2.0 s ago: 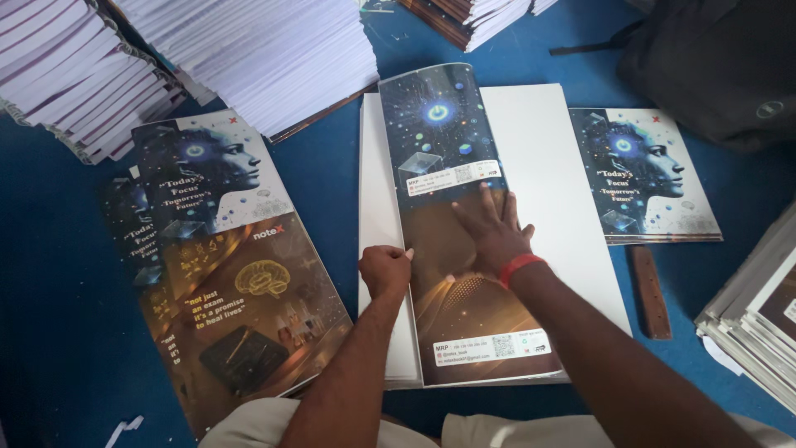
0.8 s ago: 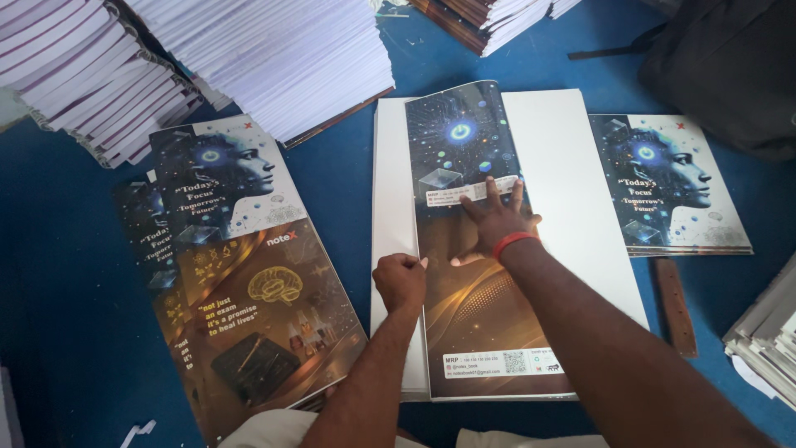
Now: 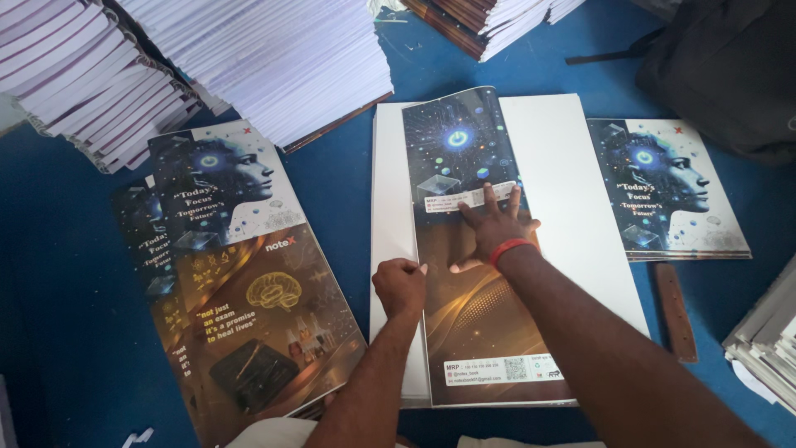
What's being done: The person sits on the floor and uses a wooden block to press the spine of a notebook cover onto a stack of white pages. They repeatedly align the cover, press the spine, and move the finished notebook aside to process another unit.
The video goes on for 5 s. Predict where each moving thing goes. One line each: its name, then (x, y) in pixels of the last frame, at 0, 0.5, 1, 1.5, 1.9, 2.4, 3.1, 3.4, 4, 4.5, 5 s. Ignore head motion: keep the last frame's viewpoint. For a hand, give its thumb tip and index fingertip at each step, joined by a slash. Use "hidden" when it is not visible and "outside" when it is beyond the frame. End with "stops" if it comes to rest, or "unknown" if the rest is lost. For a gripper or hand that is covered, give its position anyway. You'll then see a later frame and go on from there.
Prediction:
brown wooden block: (674, 312) (674, 312) (674, 312) (674, 312) (674, 312) (671, 301) (600, 201) (515, 203) (519, 209) (520, 215) (530, 238)
left hand: (424, 267)/(420, 269) (417, 272)/(411, 267) (477, 273)/(451, 230) (457, 272)/(447, 224) (459, 287)/(445, 222) (457, 285)/(445, 220) (459, 287)/(458, 217) stops
right hand: (456, 276)/(460, 205) (454, 279)/(459, 206) (455, 273)/(458, 203) (469, 258)/(471, 210) (612, 256)/(614, 245) (648, 280)/(653, 259) (587, 212)/(564, 189) (493, 224)/(482, 202) (501, 228)/(491, 208) (505, 230)/(497, 221) (520, 256)/(504, 241)

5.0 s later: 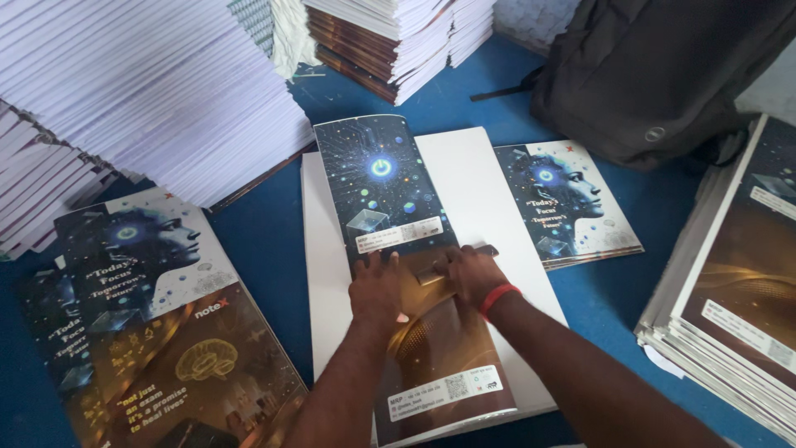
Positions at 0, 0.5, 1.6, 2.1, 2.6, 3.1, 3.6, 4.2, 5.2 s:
brown wooden block: (458, 264) (464, 281) (475, 315) (488, 338) (496, 357) (496, 365) (498, 371) (507, 408) (499, 351)
right hand: (456, 280)/(439, 267) (460, 292)/(444, 283) (471, 320)/(451, 312) (483, 344)/(480, 338) (489, 355)/(468, 351) (490, 360)/(470, 360) (492, 366)/(470, 364) (498, 392)/(481, 392) (488, 353)/(486, 339)

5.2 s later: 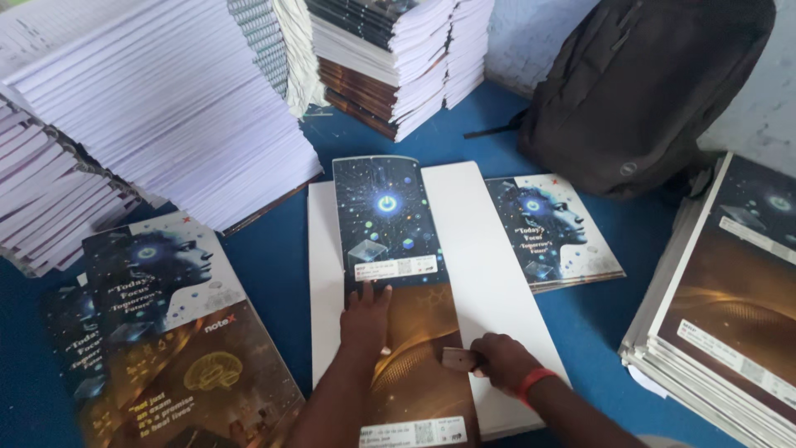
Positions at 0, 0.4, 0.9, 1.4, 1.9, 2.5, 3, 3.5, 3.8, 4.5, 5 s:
left hand: (386, 345)/(389, 286) (400, 373)/(389, 291) (407, 373)/(394, 293) (410, 372)/(397, 292) (399, 356)/(389, 290) (400, 371)/(390, 293) (399, 368)/(390, 292) (400, 361)/(389, 290) (401, 365)/(389, 290) stops
right hand: (478, 370)/(476, 357) (478, 359)/(481, 345) (487, 360)/(487, 346) (489, 358)/(488, 345) (481, 355)/(481, 343) stops

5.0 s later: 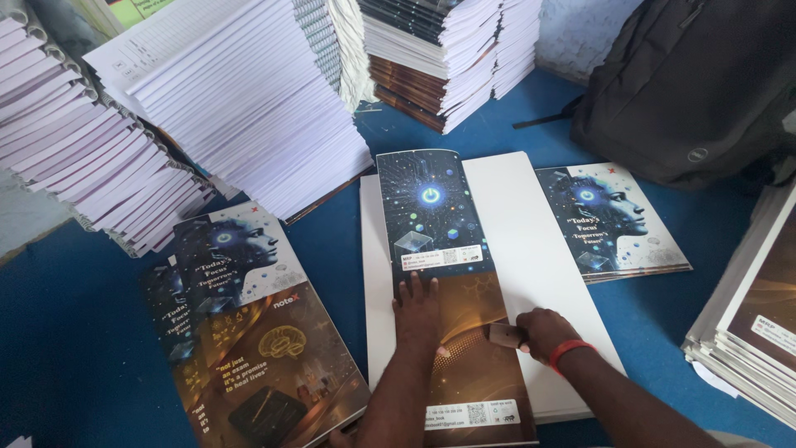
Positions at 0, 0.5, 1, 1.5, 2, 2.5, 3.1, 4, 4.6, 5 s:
brown wooden block: (529, 339) (529, 337) (525, 318) (526, 304) (516, 282) (510, 266) (504, 258) (506, 256) (503, 244) (500, 235)
left hand: (445, 351)/(433, 276) (445, 345)/(443, 276) (446, 328)/(447, 268) (446, 320)/(449, 276) (440, 317)/(444, 274) (441, 354)/(442, 277) (441, 318)/(442, 271) (436, 314)/(441, 272) (441, 331)/(440, 277) (442, 323)/(442, 278)
right hand: (524, 345)/(523, 334) (524, 343)/(523, 331) (521, 321)/(520, 308) (520, 309)/(522, 298) (506, 289)/(510, 278) (501, 272)/(503, 263) (497, 267)/(511, 255) (502, 263)/(514, 253) (496, 252)/(508, 243) (493, 242)/(505, 233)

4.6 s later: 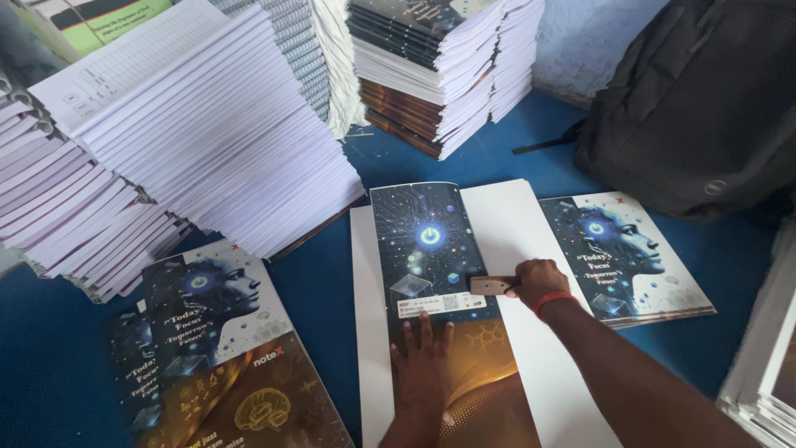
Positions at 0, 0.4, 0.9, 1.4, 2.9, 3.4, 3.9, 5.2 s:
brown wooden block: (514, 285) (510, 274) (505, 264) (498, 259) (485, 231) (482, 226) (489, 220) (478, 228)
left hand: (449, 391)/(446, 326) (449, 381)/(447, 327) (445, 365)/(448, 321) (448, 377)/(447, 328) (456, 367)/(451, 333) (459, 372)/(451, 335) (458, 368)/(451, 335) (457, 375)/(451, 333)
right hand: (506, 294)/(519, 283) (502, 283)/(515, 272) (498, 272)/(510, 261) (492, 267)/(508, 258) (477, 237)/(496, 232) (474, 230)/(492, 231) (479, 225)/(497, 230) (475, 235)/(466, 206)

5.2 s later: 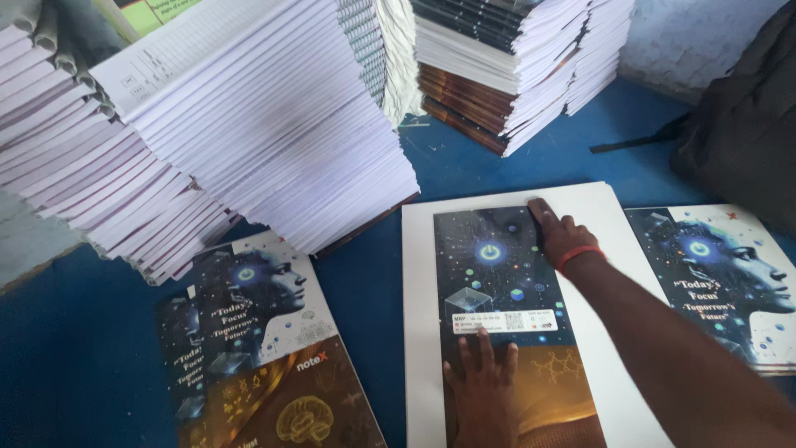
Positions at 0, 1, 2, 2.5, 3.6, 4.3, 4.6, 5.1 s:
folded notebook with blue and brown cover: (511, 357) (515, 352) (512, 358) (498, 379) (304, 380) (268, 386) (243, 364) (273, 363)
brown wooden block: (551, 229) (712, 348) (795, 440) stops
left hand: (514, 393)/(510, 345) (503, 381)/(512, 334) (559, 341)/(513, 312) (502, 306)/(468, 256) (291, 342)/(255, 311) (202, 330)/(187, 319) (177, 325)/(156, 296) (182, 333)/(138, 305)
right hand: (544, 235)/(537, 201) (692, 353)/(689, 344) (563, 365)/(559, 347) (522, 391)/(500, 360) outside/(526, 405) (576, 428)/(565, 383) (581, 427)/(571, 383) (592, 417)/(583, 376)

